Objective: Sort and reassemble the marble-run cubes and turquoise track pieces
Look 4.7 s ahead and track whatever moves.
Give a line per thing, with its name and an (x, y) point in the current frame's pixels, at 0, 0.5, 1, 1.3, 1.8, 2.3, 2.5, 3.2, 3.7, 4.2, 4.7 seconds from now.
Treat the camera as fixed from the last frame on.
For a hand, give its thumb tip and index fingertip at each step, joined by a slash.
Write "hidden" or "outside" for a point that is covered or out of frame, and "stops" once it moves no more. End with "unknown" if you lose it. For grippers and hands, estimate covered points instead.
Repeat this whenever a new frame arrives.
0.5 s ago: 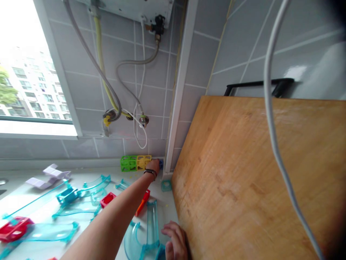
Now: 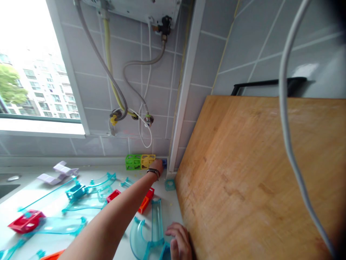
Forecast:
green cube block: (134, 162) (135, 161) (136, 160) (139, 159) (141, 159) (141, 160) (141, 159) (140, 163) stops
left hand: (165, 168)/(163, 164) (146, 161)/(144, 156) (141, 163)/(136, 155) (144, 162)/(138, 156) (147, 163)/(140, 156) (147, 164)/(140, 156) (147, 164)/(140, 155) (147, 184)/(146, 183) outside outside unknown

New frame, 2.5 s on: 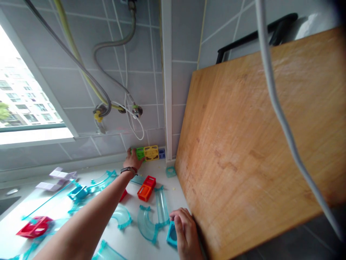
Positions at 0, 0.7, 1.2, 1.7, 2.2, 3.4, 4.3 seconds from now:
turquoise cube: (172, 234) (172, 234) (173, 239) (168, 241) (167, 246) (174, 239) (173, 239)
translucent turquoise straight track: (50, 201) (50, 201) (50, 201) (50, 201) (50, 201) hidden (58, 188)
left hand: (144, 157)/(136, 150) (146, 175)/(146, 175) outside outside unknown
right hand: (178, 219)/(170, 220) (177, 215)/(172, 220) (177, 218)/(175, 218) (161, 244)/(164, 227) (161, 241)/(167, 230) (166, 231)/(165, 231) (166, 232)/(165, 229)

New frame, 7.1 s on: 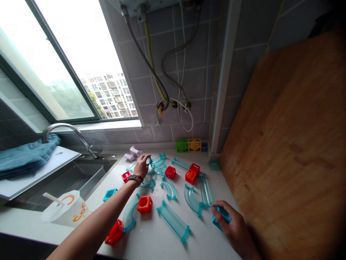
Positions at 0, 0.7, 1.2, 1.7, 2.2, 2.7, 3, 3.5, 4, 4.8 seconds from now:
turquoise cube: (221, 217) (223, 220) (191, 173) (155, 163) (156, 165) (158, 165) (150, 168) (145, 174) (150, 169) (152, 173)
turquoise cube: (149, 161) (152, 172) (164, 177) (146, 176) (152, 177) (152, 180) (148, 179) (148, 182) (144, 179) (145, 181)
left hand: (150, 158)/(149, 155) (155, 179)/(144, 160) (166, 177)/(166, 162) (148, 178)/(143, 167) (156, 178)/(152, 168) (151, 177)/(152, 170) (143, 171)/(153, 171) (143, 172)/(153, 173) (147, 174)/(148, 169) (154, 185)/(147, 171)
right hand: (213, 210)/(212, 209) (218, 211)/(214, 208) (200, 162)/(192, 163) (157, 156)/(157, 152) (157, 162)/(157, 157) (159, 161)/(158, 155) (152, 170)/(152, 159) (150, 178)/(145, 164) (148, 175)/(150, 158) (154, 169)/(148, 166)

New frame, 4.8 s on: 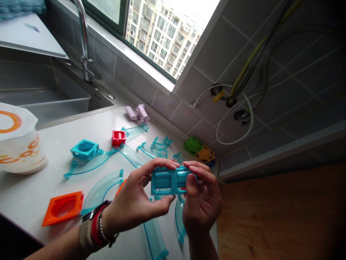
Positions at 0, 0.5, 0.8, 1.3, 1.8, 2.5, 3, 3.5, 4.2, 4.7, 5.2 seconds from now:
turquoise cube: (185, 181) (185, 182) (186, 181) (187, 186) (181, 198) (195, 239) (145, 222) (133, 193) (146, 189) (166, 181) (165, 181)
turquoise cube: (163, 181) (162, 182) (165, 180) (168, 190) (167, 206) (173, 244) hidden hidden (126, 200) (151, 187) (150, 187)
turquoise cube: (85, 149) (85, 149) (85, 149) (85, 149) (85, 149) (85, 149) (85, 149) (85, 149) (136, 134) (205, 169) (192, 172)
left hand: (174, 196)/(175, 170) (176, 188)/(173, 163) (177, 196)/(170, 161) (171, 198)/(174, 168) (187, 216)/(182, 191) (188, 250)/(195, 235) (130, 256)/(152, 225) (140, 238)/(137, 180) (155, 218)/(150, 188) (169, 193)/(167, 183) (167, 195)/(170, 180)
right hand: (192, 178)/(191, 171) (192, 181)/(192, 172) (196, 179)/(189, 166) (199, 171)/(182, 175) (219, 201)/(197, 194) (179, 153)/(164, 163) (78, 161)/(92, 138) (81, 156)/(95, 146) (139, 139)/(142, 136) (211, 177)/(205, 162) (198, 184)/(204, 162)

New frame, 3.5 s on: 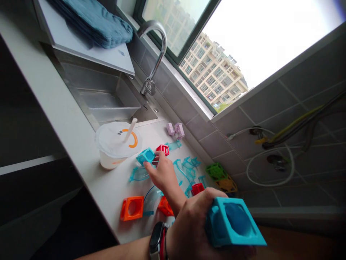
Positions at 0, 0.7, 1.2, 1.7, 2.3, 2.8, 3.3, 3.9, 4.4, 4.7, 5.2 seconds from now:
turquoise cube: (234, 224) (234, 221) (224, 210) (220, 210) (219, 214) (221, 216) (216, 211) (224, 225) (224, 224) (223, 222) (221, 209)
turquoise cube: hidden (215, 223) (209, 211) (205, 211) (207, 214) (211, 232) (206, 228) (213, 242) (214, 245) (215, 240) (208, 206)
turquoise cube: (146, 157) (199, 161) (264, 213) (247, 210) (244, 217) (235, 203) (226, 194) (235, 207) (237, 210) (233, 205) (235, 215)
left hand: outside/(233, 213) (254, 250)/(239, 221) (232, 224)/(227, 214) (227, 225)/(227, 211) (233, 235)/(231, 212) (233, 213)/(226, 202) (225, 198)/(215, 193) (232, 213)/(223, 207) (243, 236)/(229, 206) (240, 243)/(227, 203) (221, 222)/(217, 197)
right hand: (144, 162)/(151, 155) (205, 167)/(200, 162) (274, 223)/(260, 204) (259, 225)/(256, 203) (253, 234)/(249, 208) (235, 214)/(229, 201) (233, 204)/(230, 189) (238, 218)/(243, 201) (245, 225)/(246, 203) (246, 220)/(239, 200) (227, 227)/(225, 197)

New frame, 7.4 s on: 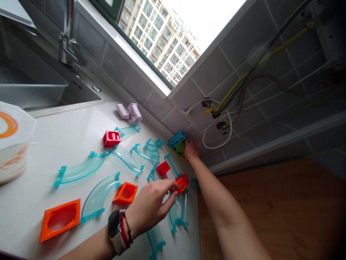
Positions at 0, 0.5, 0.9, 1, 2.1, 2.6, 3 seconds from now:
left hand: (177, 193)/(179, 193) (178, 200)/(179, 202) (177, 202)/(179, 203) (177, 202)/(178, 203) (186, 242)/(181, 232) unknown
right hand: (183, 147)/(186, 143) (181, 149)/(184, 145) (182, 149)/(184, 145) (182, 149)/(184, 145) (165, 171)/(168, 158) (160, 182)/(171, 162) (181, 171)/(182, 165)

